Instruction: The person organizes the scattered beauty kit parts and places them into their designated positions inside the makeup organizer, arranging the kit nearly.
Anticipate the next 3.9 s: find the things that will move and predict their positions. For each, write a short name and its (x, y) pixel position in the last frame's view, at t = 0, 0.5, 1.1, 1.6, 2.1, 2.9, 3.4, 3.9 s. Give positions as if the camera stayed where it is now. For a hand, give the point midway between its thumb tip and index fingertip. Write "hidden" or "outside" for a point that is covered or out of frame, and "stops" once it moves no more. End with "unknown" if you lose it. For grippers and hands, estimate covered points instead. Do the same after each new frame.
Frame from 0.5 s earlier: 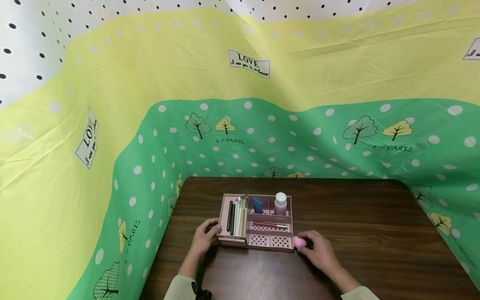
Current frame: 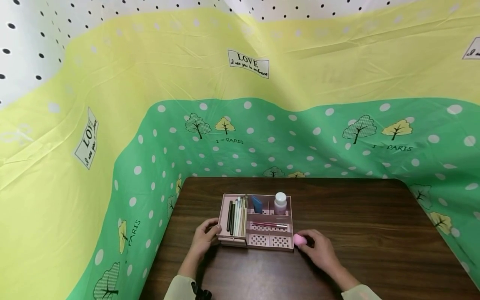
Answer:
pink makeup sponge: (299, 240) (300, 232) (289, 228) (276, 232) (264, 235) (259, 240) stops
right hand: (308, 241) (308, 233) (297, 230) (283, 234) (271, 236) (267, 241) stops

